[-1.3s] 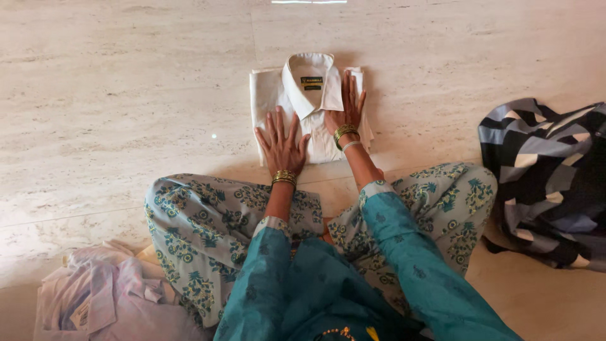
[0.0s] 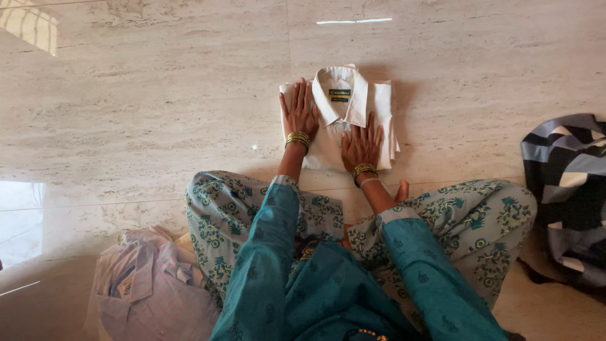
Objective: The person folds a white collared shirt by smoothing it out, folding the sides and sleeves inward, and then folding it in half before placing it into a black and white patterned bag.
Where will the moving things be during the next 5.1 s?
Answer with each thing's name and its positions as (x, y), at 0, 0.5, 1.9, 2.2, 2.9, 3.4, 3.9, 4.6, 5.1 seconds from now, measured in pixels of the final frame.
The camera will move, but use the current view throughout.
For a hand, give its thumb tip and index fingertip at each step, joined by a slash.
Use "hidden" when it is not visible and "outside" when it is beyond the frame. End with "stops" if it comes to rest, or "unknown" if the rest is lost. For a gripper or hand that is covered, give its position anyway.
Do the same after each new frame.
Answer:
white collared shirt: (339, 123) (339, 123) (339, 123) (339, 123) (339, 123) (339, 123) (339, 123) (330, 134) (362, 121)
left hand: (315, 107)/(307, 84) (327, 146)/(314, 124) (332, 158)/(323, 135) (334, 159)/(327, 135) (334, 157)/(327, 134) (320, 115)/(306, 89) (297, 119)/(277, 101) (301, 122)/(300, 123) (307, 102)/(319, 99)
right hand: (344, 134)/(355, 116) (344, 129)/(361, 110) (351, 122)/(363, 102) (361, 116)/(375, 94) (359, 106)/(381, 85) (350, 117)/(369, 90) (358, 114)/(393, 90) (362, 136)/(357, 135) (403, 130)/(394, 118)

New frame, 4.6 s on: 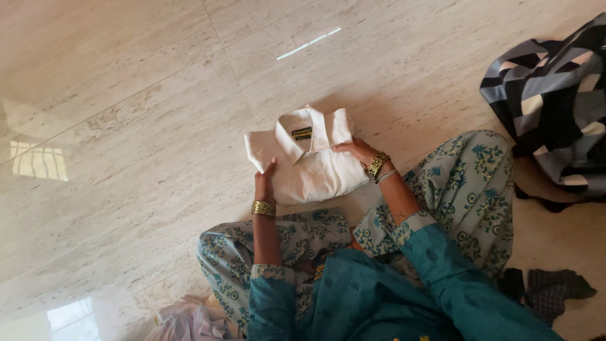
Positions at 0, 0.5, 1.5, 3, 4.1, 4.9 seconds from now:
white collared shirt: (305, 159) (311, 142) outside outside outside outside
left hand: (275, 160)/(278, 160) (264, 146)/(276, 137) outside (605, 116)/outside (591, 138)/(595, 116) outside
right hand: (335, 149)/(332, 148) (359, 132)/(350, 124) outside outside outside (602, 115)/outside

